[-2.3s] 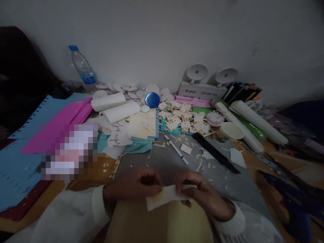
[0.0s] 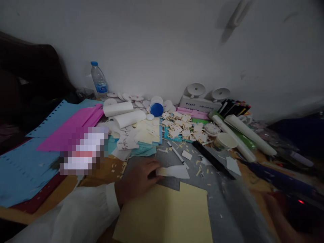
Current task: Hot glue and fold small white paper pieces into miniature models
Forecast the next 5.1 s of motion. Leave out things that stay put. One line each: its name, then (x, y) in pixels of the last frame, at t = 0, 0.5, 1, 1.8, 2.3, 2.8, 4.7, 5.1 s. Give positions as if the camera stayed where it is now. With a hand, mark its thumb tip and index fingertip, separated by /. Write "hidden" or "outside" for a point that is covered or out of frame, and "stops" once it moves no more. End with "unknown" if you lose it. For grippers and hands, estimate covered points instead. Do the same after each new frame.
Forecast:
white paper strip with yellow patch: (173, 172) (170, 172) (170, 173) (168, 173) (166, 172) (168, 173) (174, 170) (170, 174)
blue hot glue gun: hidden (194, 168) (192, 172) (195, 173) (192, 176) (192, 174) (279, 200) (279, 200)
left hand: (162, 177)/(164, 170) (159, 176)/(163, 163) (159, 176)/(162, 163) (160, 175)/(162, 164) (160, 175)/(162, 164) (160, 175)/(162, 163) (161, 174)/(162, 165) (160, 176)/(165, 167)

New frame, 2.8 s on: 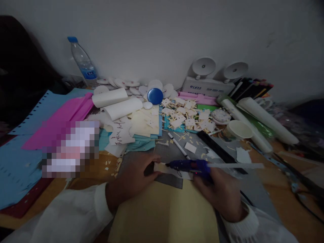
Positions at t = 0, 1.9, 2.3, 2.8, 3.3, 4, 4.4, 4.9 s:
white paper strip with yellow patch: (168, 169) (175, 168) (170, 171) (168, 171) (167, 170) (184, 174) (193, 194) (194, 197)
blue hot glue gun: (195, 167) (303, 200) stops
left hand: (158, 172)/(161, 159) (159, 172)/(161, 162) (158, 174)/(164, 164) (159, 172)/(165, 168) (160, 171)/(164, 171) (161, 177)/(166, 170) (164, 190)/(171, 180) (166, 194)/(173, 188)
right hand: (197, 172)/(202, 173) (215, 228)/(205, 209) (173, 178)/(170, 163) (176, 174)/(172, 170) (177, 173)/(172, 171) (199, 165)/(190, 165) (190, 190)/(187, 183) (187, 192)/(185, 188)

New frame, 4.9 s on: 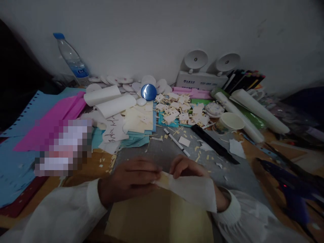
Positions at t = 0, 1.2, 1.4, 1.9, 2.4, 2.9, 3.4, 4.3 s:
white paper strip with yellow patch: (183, 188) (174, 164) (175, 166) (174, 169) (166, 177) (152, 170) (154, 173) (163, 188)
left hand: (157, 187)/(163, 180) (153, 175)/(153, 161) (154, 175)/(155, 161) (158, 181)/(161, 170) (161, 185)/(162, 171) (160, 184)/(155, 166) (154, 174)/(154, 153) (157, 184)/(159, 185)
right hand: (177, 183)/(175, 180) (174, 173)/(171, 164) (170, 176)/(166, 174) (170, 173)/(172, 182) (166, 181)/(169, 187) (166, 186)/(169, 186) (170, 179)/(171, 182) (167, 182)/(169, 180)

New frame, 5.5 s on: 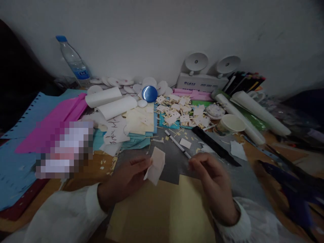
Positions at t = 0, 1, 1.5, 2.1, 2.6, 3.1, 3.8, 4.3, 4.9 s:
white paper strip with yellow patch: hidden (169, 186) (167, 186) (163, 181) (164, 182) (162, 178) (164, 174) (164, 175) (165, 183)
right hand: (190, 161)/(189, 170) (169, 178)/(170, 184) (167, 182)/(171, 186) (166, 186)/(168, 187) (167, 184)/(173, 190) (169, 181)/(171, 179) (166, 179)/(169, 179) (180, 178)/(181, 178) (168, 176)/(171, 179)

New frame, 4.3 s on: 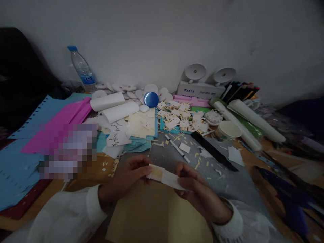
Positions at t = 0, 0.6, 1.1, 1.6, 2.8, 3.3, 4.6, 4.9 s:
white paper strip with yellow patch: (165, 177) (165, 184) (160, 184) (162, 179) (168, 184) (167, 185) (159, 194) (158, 192)
left hand: (153, 167)/(151, 169) (153, 172)/(154, 169) (158, 173)/(159, 169) unknown
right hand: (179, 180)/(180, 180) (168, 177)/(170, 181) (168, 177)/(170, 181) (171, 178)/(170, 182) (170, 183)/(169, 184) (169, 183)/(168, 185) (173, 187)/(173, 192) (171, 186)/(170, 189)

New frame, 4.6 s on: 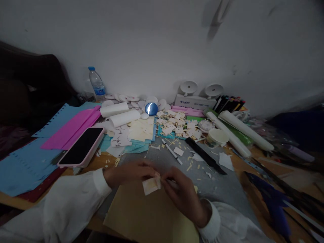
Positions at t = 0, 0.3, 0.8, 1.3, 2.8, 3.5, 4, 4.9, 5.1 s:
white paper strip with yellow patch: (151, 184) (151, 183) (150, 183) (150, 186) (144, 164) (150, 171) (150, 171) (159, 172) (155, 167)
left hand: (160, 177)/(160, 182) (160, 183)/(156, 185) (159, 184)/(157, 186) (157, 182)/(157, 182) (148, 156)/(149, 160) (149, 176)/(156, 162) (152, 168)/(154, 167) (146, 158)/(143, 165) (144, 153)/(139, 166)
right hand: (163, 180)/(163, 184) (162, 179)/(161, 182) (160, 182)/(161, 185) (162, 183)/(160, 185) (170, 132)/(170, 136) (155, 168)/(155, 167) (157, 172)/(155, 171) (163, 171)/(168, 170) (160, 167)/(165, 167)

